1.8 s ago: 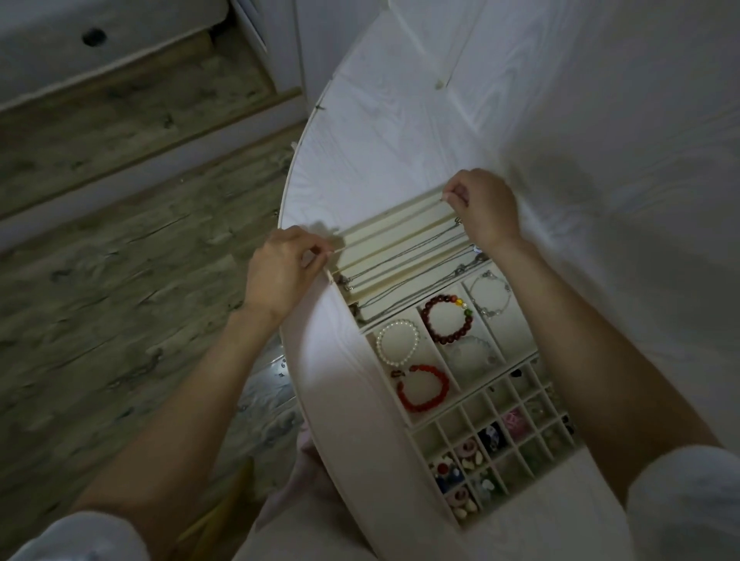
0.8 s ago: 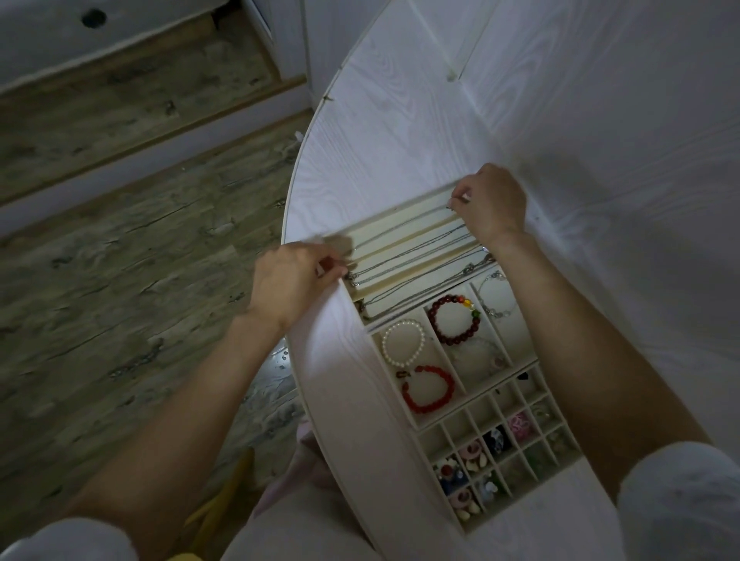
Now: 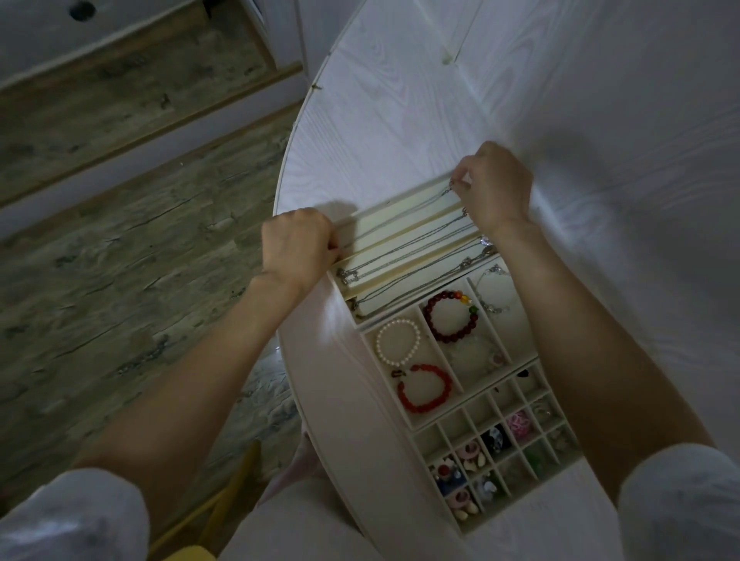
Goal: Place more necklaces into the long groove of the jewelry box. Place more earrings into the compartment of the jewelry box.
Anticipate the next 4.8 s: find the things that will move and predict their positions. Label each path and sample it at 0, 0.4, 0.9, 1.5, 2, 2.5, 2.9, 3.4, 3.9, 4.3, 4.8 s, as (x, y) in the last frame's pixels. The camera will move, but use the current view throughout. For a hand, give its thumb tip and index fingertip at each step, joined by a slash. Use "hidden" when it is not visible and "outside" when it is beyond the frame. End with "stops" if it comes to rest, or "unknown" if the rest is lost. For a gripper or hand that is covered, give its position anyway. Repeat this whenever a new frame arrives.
small triangular earring: hidden hidden hidden (532, 560) (546, 535) (563, 507) (578, 481) (530, 401) (501, 400) (480, 402) (480, 402)
left hand: (337, 240)/(328, 236) (319, 230)/(320, 229) (429, 366)/(427, 356) (477, 506)/(498, 491) (485, 499)/(512, 492) (490, 508)/(514, 500) (423, 427)/(427, 400) (448, 411)/(451, 394) (446, 409)/(450, 400) stops
right hand: (462, 176)/(459, 177) (460, 178)/(461, 175) (559, 379)/(547, 360) outside outside outside/(552, 557) (578, 484)/(589, 480) (535, 402)/(535, 390) (508, 402)/(510, 395) (506, 406)/(505, 398) (483, 402)/(486, 400)

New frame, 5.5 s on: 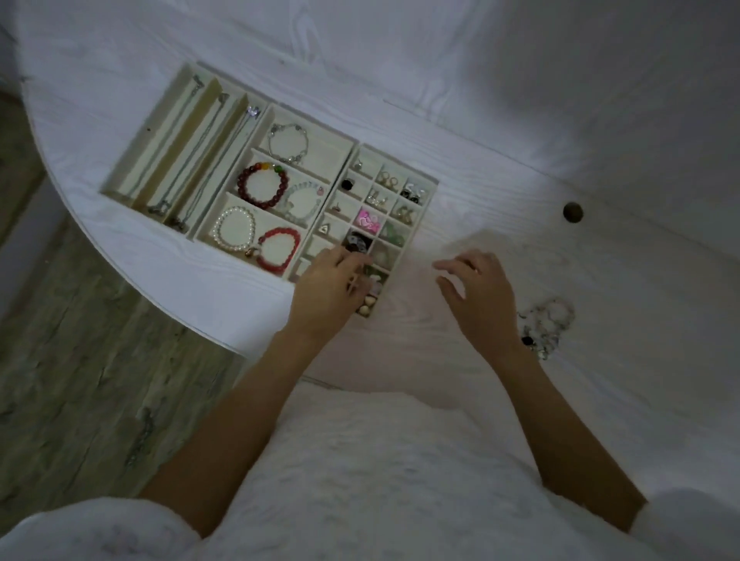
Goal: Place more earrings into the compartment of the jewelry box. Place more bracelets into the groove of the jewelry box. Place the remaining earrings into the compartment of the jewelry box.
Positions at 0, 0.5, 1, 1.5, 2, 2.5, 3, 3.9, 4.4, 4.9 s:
pale pink charm bracelet: (557, 313) (557, 313) (540, 311) (545, 291) (490, 292) (404, 286) (277, 173) (319, 154) stops
left hand: (365, 279)/(364, 262) (377, 295)/(391, 274) (375, 295)/(391, 274) (376, 294)/(392, 273) (470, 295)/(479, 258) (382, 277)/(387, 268) (249, 185)/(238, 172) (283, 156)/(290, 152) (279, 163)/(280, 163) (306, 173)/(311, 179)
right hand: (446, 276)/(443, 266) (572, 316)/(580, 304) (546, 303)/(544, 304) (552, 285)/(546, 278) (509, 277)/(494, 273) (416, 284)/(412, 286) (275, 154)/(271, 157) (339, 135)/(328, 139) (324, 158)/(337, 168) (329, 163)/(338, 164)

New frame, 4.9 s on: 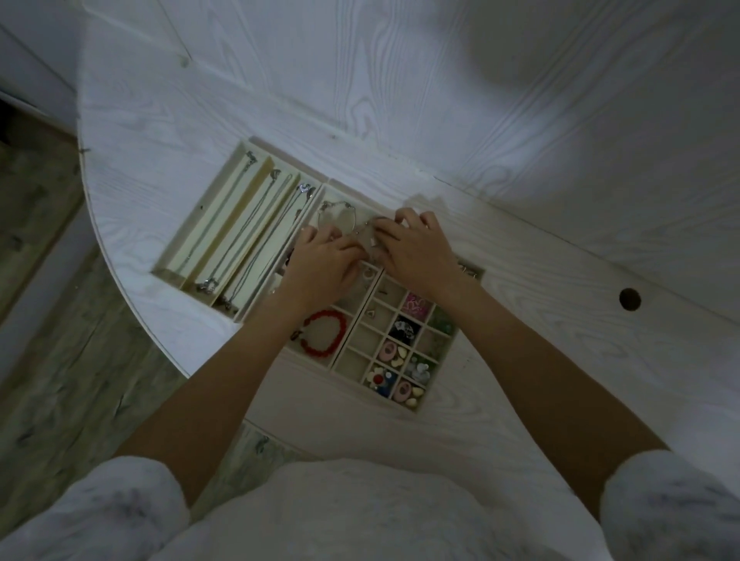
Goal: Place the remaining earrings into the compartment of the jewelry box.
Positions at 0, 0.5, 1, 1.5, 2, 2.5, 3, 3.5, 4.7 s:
silver dangling earring: hidden hidden hidden (509, 362) (510, 367) (509, 357) (510, 362) hidden (453, 393)
cluster of silver and black earrings: (578, 449) (578, 449) (571, 428) (538, 390) stops
left hand: (358, 260)/(360, 261) (431, 332)/(427, 306) (428, 375)/(442, 348) (427, 372)/(445, 346) (432, 367)/(447, 344) (430, 369)/(446, 347) (430, 366)/(447, 343) (427, 366)/(447, 340) (453, 411)/(441, 398)
right hand: (381, 248)/(387, 243) (511, 350)/(505, 333) (559, 428)/(574, 411) (559, 394)/(553, 380) (521, 369)/(513, 359) (519, 378)/(520, 378) (527, 358)/(522, 348) (517, 352)/(518, 357) (467, 371)/(462, 361)

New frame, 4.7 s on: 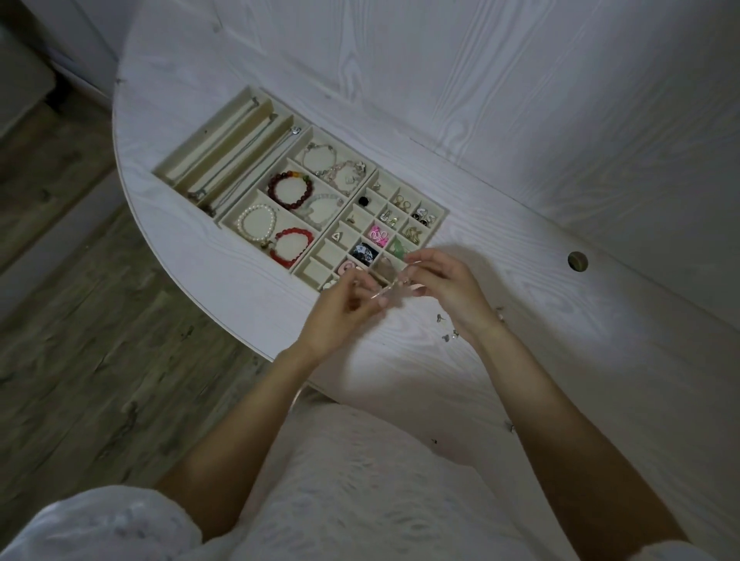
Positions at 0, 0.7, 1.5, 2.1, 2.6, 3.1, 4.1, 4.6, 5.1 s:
silver dangling earring: (391, 286) (313, 271) hidden hidden (314, 272) stops
silver dangling earring: hidden hidden hidden hidden (492, 310) (503, 313) (324, 246) (319, 262) (314, 270)
left hand: (388, 299)/(380, 291) (291, 273)/(307, 261) (294, 278)/(302, 270) (307, 291)/(311, 279) (352, 329)/(367, 308) (353, 330)/(364, 315) (291, 273)/(297, 263) (289, 267)/(295, 256) (303, 266)/(301, 268)
right hand: (406, 271)/(402, 259) (333, 265)/(324, 258) (320, 276)/(327, 277) (363, 284)/(357, 274) (499, 302)/(495, 302) (509, 299)/(509, 300) (327, 250)/(327, 248) (323, 271)/(316, 256) (326, 275)/(326, 280)

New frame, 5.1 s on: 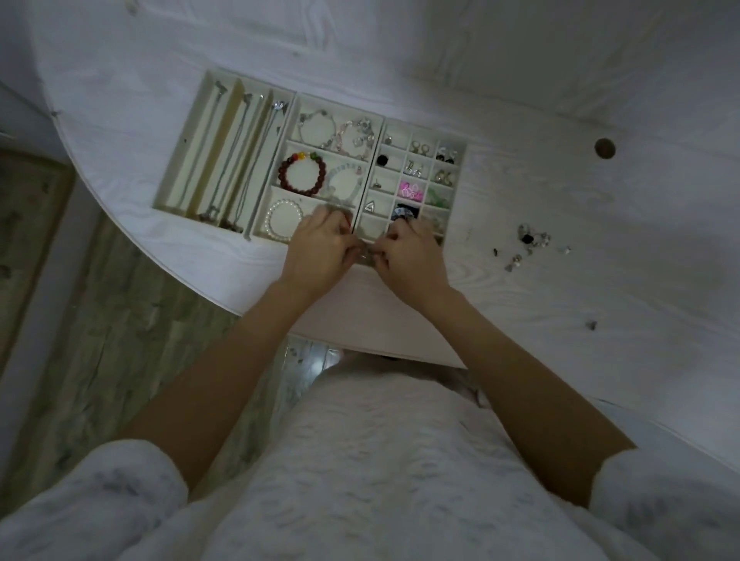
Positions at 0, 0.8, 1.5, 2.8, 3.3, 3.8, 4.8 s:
small gold stud earrings: (516, 259) (516, 259) (516, 259) hidden (516, 257) (517, 255) (491, 240)
left hand: (356, 250)/(350, 253) (349, 265)/(349, 260) (358, 257)/(356, 250) (411, 272)/(410, 263) (428, 287)/(436, 272) (428, 284)/(437, 271) (404, 252)/(396, 238)
right hand: (381, 251)/(380, 255) (382, 262)/(382, 261) (379, 244)/(377, 249) (499, 256)/(491, 244) (522, 256)/(514, 247) (523, 256)/(518, 249) (489, 246)/(491, 238)

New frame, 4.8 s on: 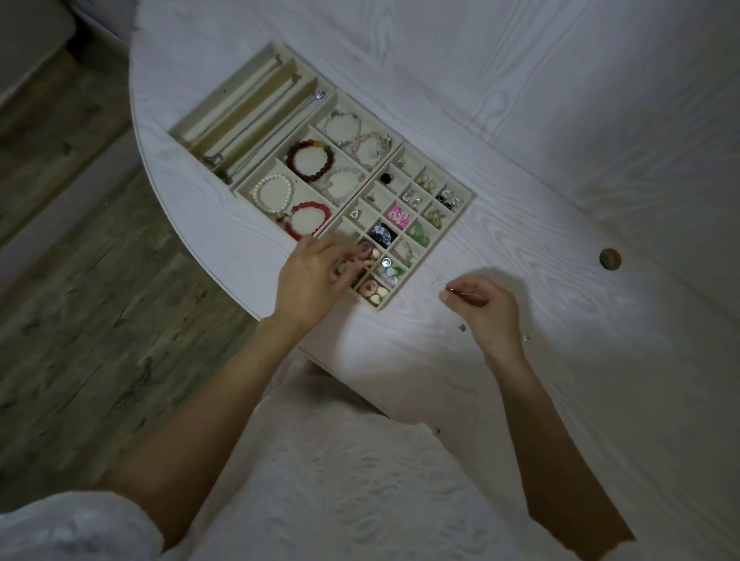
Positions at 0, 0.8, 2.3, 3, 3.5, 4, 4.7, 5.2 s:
small gold stud earrings: (447, 289) (427, 209) (342, 230) (335, 230) hidden hidden (340, 232) (340, 232)
left hand: (357, 263)/(357, 247) (319, 235)/(318, 223) stops
right hand: (442, 295)/(447, 288) (429, 211)/(427, 207) (349, 232)/(351, 227) (339, 230)/(341, 223) (343, 232)/(349, 226) (352, 241)/(351, 237) (434, 258)/(431, 253) (491, 332)/(502, 312)

